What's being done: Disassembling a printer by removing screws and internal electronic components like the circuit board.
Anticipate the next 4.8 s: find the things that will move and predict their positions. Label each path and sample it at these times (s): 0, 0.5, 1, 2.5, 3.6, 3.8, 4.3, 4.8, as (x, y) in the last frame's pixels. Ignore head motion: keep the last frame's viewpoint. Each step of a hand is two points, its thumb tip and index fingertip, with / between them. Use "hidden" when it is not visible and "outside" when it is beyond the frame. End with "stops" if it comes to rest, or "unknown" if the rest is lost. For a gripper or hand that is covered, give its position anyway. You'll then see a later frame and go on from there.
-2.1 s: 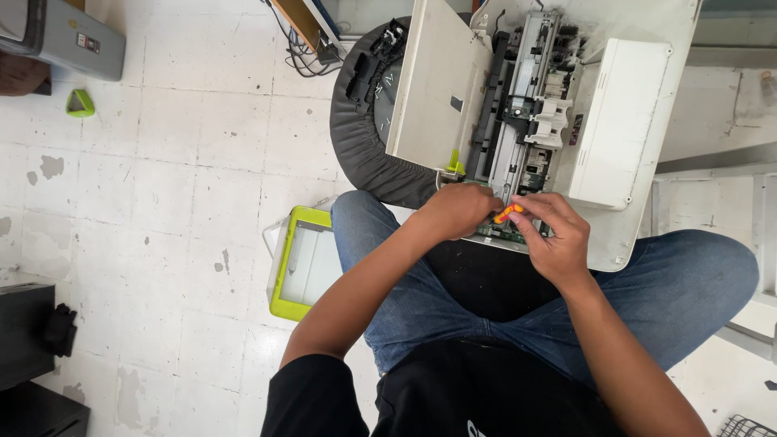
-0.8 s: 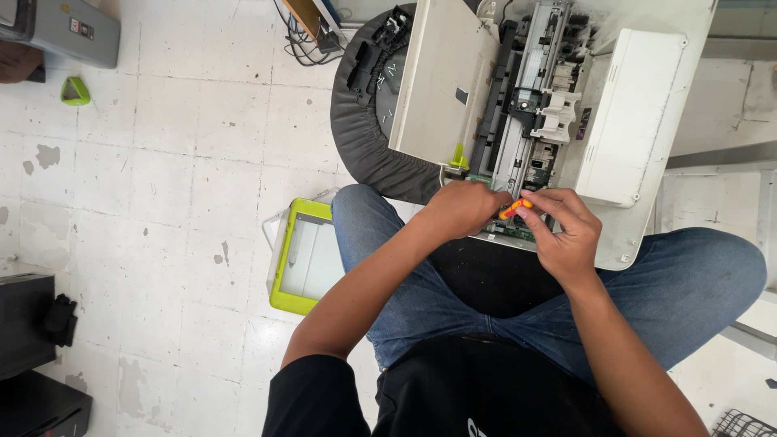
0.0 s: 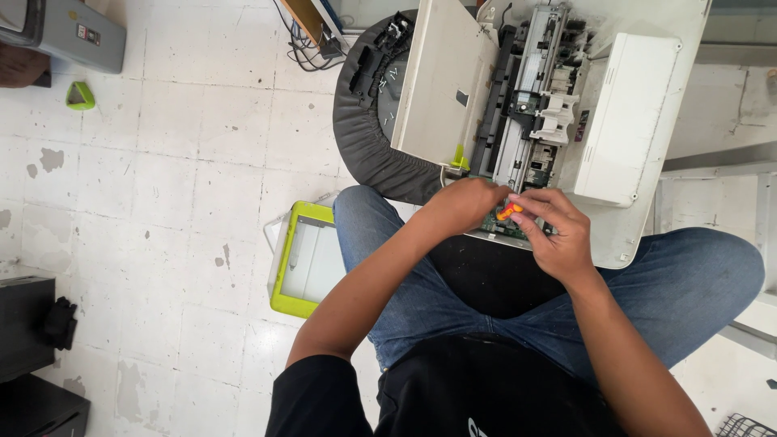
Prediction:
orange and red screwdriver: (507, 211) (510, 211) (503, 220) (507, 207) (502, 220) (501, 222) (509, 217) (493, 225)
left hand: (483, 205)/(501, 197) (500, 207)/(512, 206) (494, 229)/(521, 203) (483, 210)/(513, 186) (480, 210)/(506, 191) (481, 210)/(506, 192) (483, 211)/(505, 195) (477, 217)/(507, 198)
right hand: (512, 212)/(511, 195) (516, 208)/(516, 193) (500, 223)/(504, 209) (514, 213)/(515, 190) (509, 225)/(505, 209) (508, 226)/(503, 212) (516, 222)/(519, 205) (494, 230)/(495, 218)

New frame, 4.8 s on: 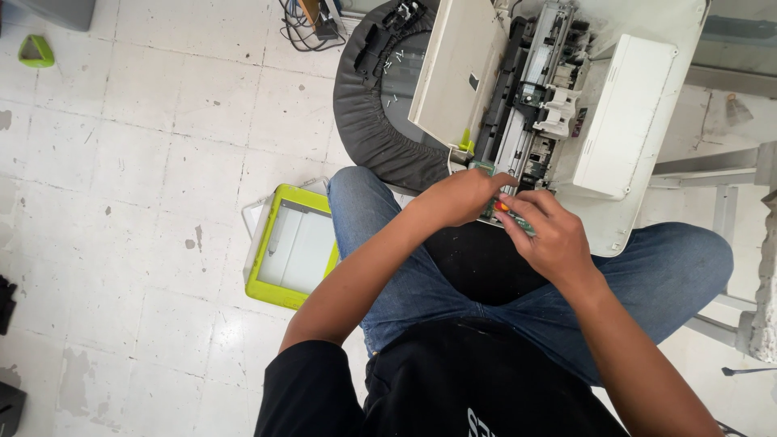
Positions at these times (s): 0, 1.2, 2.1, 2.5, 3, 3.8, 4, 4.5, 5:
left hand: (480, 201)/(511, 184) (491, 212)/(505, 192) (508, 217)/(514, 178) (505, 216)/(511, 184) (499, 221)/(521, 183) (509, 218)/(510, 186) (512, 224)/(522, 178) (501, 220)/(507, 185) (495, 217)/(507, 181)
right hand: (502, 211)/(505, 199) (495, 212)/(505, 205) (504, 212)/(510, 202) (500, 214)/(509, 193) (508, 219)/(506, 208) (499, 218)/(514, 203) (507, 219)/(507, 209) (505, 218)/(513, 204) (495, 226)/(505, 205)

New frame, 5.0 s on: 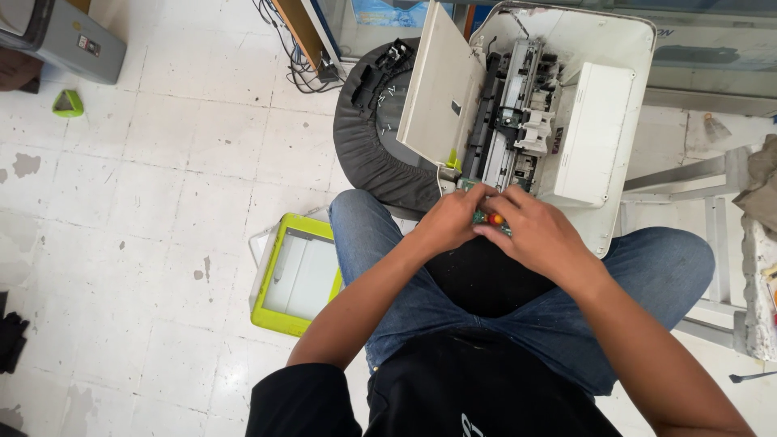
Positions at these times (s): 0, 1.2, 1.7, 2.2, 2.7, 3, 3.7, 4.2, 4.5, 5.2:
orange and red screwdriver: (497, 218) (491, 212) (492, 210) (498, 216) (497, 217) (502, 212) (520, 196) (512, 207) (489, 208) (489, 222)
small silver screw: hidden hidden hidden hidden hidden hidden hidden (476, 189) (471, 184) (381, 135)
left hand: (485, 228)/(493, 193) (490, 221)/(503, 190) (496, 223)/(507, 191) (483, 221)/(498, 201) (477, 225)/(483, 208) (478, 224)/(490, 207) (493, 213)/(507, 194) (472, 189)/(469, 164) (468, 187)/(456, 163) (386, 150)/(377, 136)
right hand: (483, 231)/(490, 211) (500, 219)/(493, 214) (497, 217)/(489, 206) (507, 218)/(498, 213) (501, 214)/(494, 208) (508, 219)/(501, 202) (519, 200)/(523, 184) (504, 217)/(510, 197) (489, 219)/(489, 196) (490, 232)/(488, 211)

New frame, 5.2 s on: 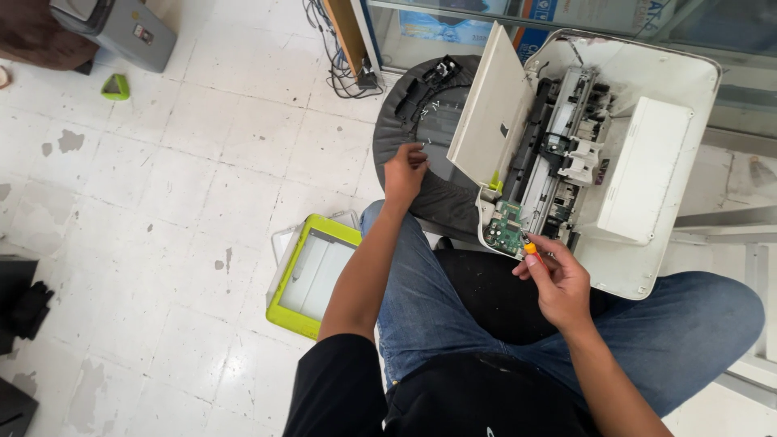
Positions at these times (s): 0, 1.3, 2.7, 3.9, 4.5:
orange and red screwdriver: (531, 249) (537, 237) (533, 224) hidden hidden
left hand: (427, 163)/(419, 148) (474, 229)/(464, 216) (489, 245)/(474, 225) (498, 242)/(485, 217) (497, 244)/(485, 218)
right hand: (531, 258)/(531, 237) (524, 238)/(522, 229) (516, 221)/(522, 217) (497, 216)/(498, 206) (509, 213)/(516, 204)

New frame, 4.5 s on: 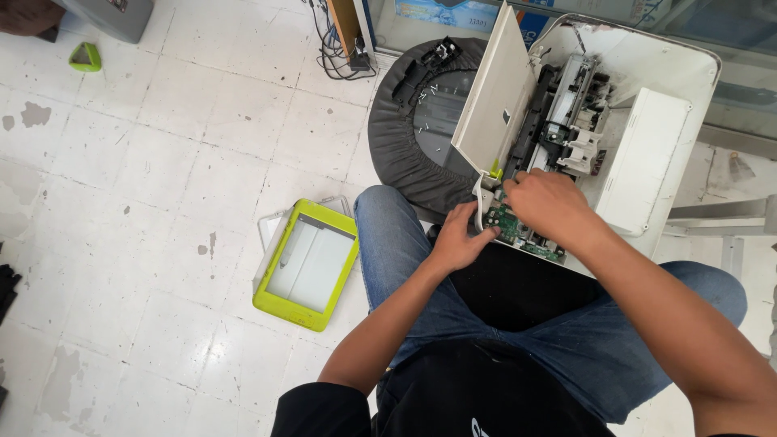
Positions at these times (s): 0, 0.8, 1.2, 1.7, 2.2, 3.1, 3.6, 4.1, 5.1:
orange and red screwdriver: hidden (493, 207) (503, 203) (517, 197) (516, 203) (522, 204) (522, 202) (537, 187) (569, 204)
left hand: (497, 231)/(484, 205) (491, 221)/(456, 183) (509, 208)/(501, 166) (505, 198)/(501, 197) (512, 211)/(503, 201) (513, 213)/(505, 198) (511, 207)/(508, 185) (499, 218)/(510, 185) (500, 206)/(495, 197)
right hand: (509, 200)/(516, 191) (493, 205)/(502, 196) (503, 190)/(514, 183) (511, 202)/(520, 196) (528, 206)/(522, 197) (511, 208)/(518, 192) (510, 210)/(515, 190) (536, 206)/(528, 204) (582, 216)/(582, 203)

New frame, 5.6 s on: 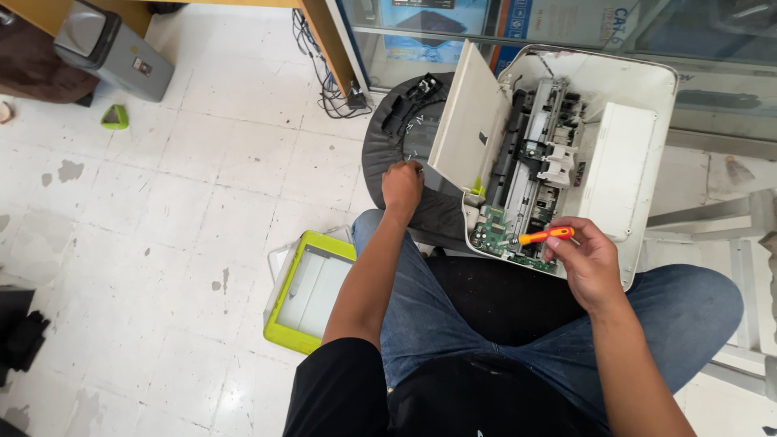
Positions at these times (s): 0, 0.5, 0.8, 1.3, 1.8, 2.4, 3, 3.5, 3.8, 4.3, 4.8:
orange and red screwdriver: (540, 235) (550, 231) (540, 226) (503, 231) (502, 230) (492, 231) (494, 228) (492, 238) (490, 236) (485, 229) (489, 234)
left hand: (420, 175)/(418, 170) (417, 172)/(416, 167) (417, 176)/(413, 169) (444, 199)/(442, 193) (455, 208)/(454, 202) (483, 236)/(489, 194) (493, 240)/(493, 222) (490, 238)/(478, 230) (496, 245)/(495, 206) (494, 235)/(487, 219) (491, 243)/(497, 204)
right hand: (549, 242)/(555, 222) (561, 236)/(565, 220) (541, 229)/(553, 211) (500, 236)/(503, 216) (499, 236)/(500, 217) (494, 235)/(489, 218) (491, 233)/(490, 227) (485, 243)/(493, 230) (489, 240)/(488, 233) (483, 242)/(496, 226) (502, 238)/(489, 232)

